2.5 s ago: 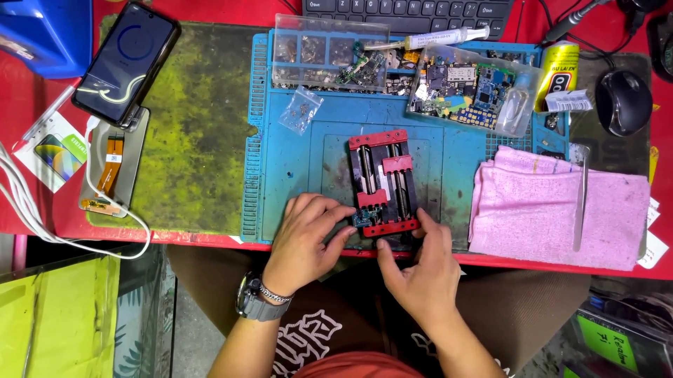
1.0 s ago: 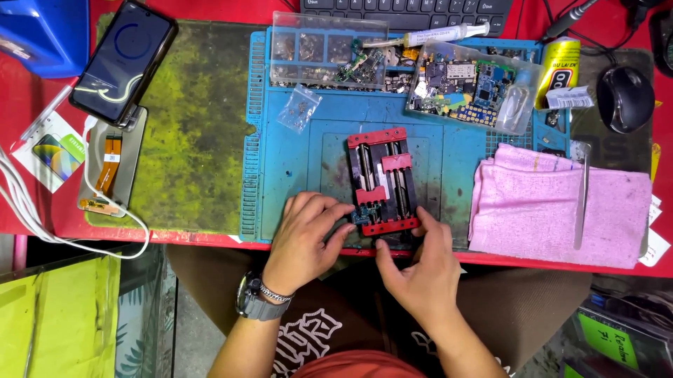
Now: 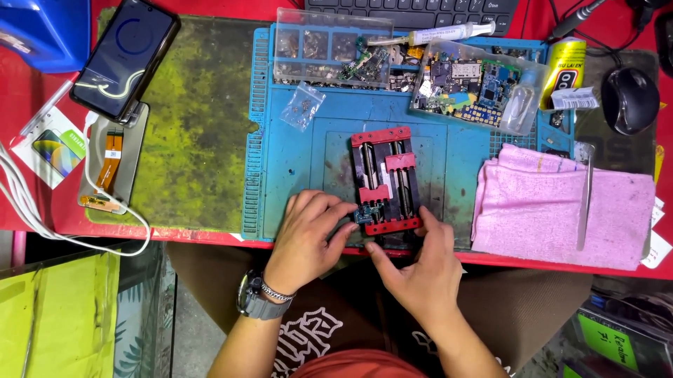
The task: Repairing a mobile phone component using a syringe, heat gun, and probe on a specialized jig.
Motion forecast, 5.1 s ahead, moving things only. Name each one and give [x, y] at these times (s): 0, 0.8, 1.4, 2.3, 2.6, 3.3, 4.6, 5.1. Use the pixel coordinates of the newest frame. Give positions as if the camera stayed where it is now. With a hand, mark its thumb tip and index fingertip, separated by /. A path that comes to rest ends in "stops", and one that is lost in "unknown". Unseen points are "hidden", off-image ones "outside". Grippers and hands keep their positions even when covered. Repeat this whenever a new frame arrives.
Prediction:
red and black PCB holder jig: [386, 181] [386, 180] [385, 180] [384, 181] [385, 181] [386, 180] [388, 181] [399, 174]
small blue circuit board: [366, 214] [366, 215] [366, 215] [366, 216] [366, 216] [366, 215] [369, 216] [392, 215]
left hand: [353, 225]/[356, 208] [353, 226]/[356, 207] [354, 226]/[357, 207] [354, 227]/[355, 210] [355, 226]/[356, 210] [355, 229]/[356, 209] [378, 239]/[377, 190] [412, 229]/[395, 191]

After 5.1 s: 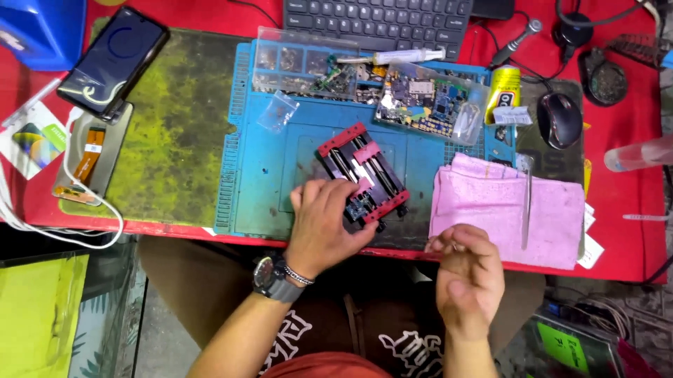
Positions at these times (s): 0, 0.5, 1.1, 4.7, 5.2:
left hand: [374, 223]/[359, 187] [315, 207]/[301, 176] [316, 183]/[304, 186] unknown
right hand: [459, 287]/[460, 241] [420, 254]/[429, 262] [445, 181]/[454, 172] unknown

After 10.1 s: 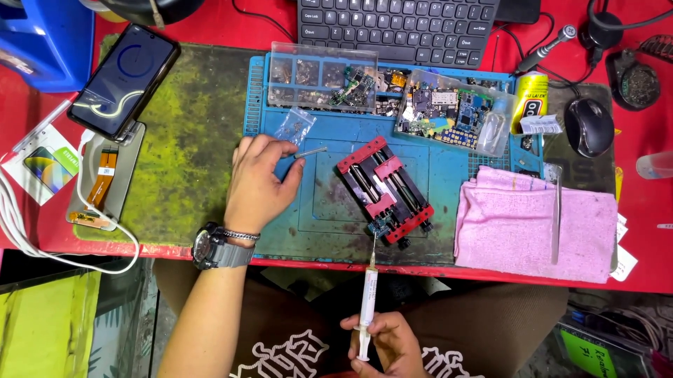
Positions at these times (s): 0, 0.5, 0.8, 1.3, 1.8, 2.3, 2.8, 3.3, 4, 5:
white flux syringe: [369, 298] [368, 299] [370, 299] [368, 300] [369, 303] [373, 302] [402, 296] stops
right hand: [351, 363]/[370, 334] [352, 361]/[369, 334] [352, 362]/[370, 334] [350, 365]/[367, 335] [350, 367]/[368, 337] [354, 373]/[369, 333] [415, 377]/[408, 325] [428, 368]/[411, 327] [425, 362]/[408, 325] [424, 363]/[407, 326]

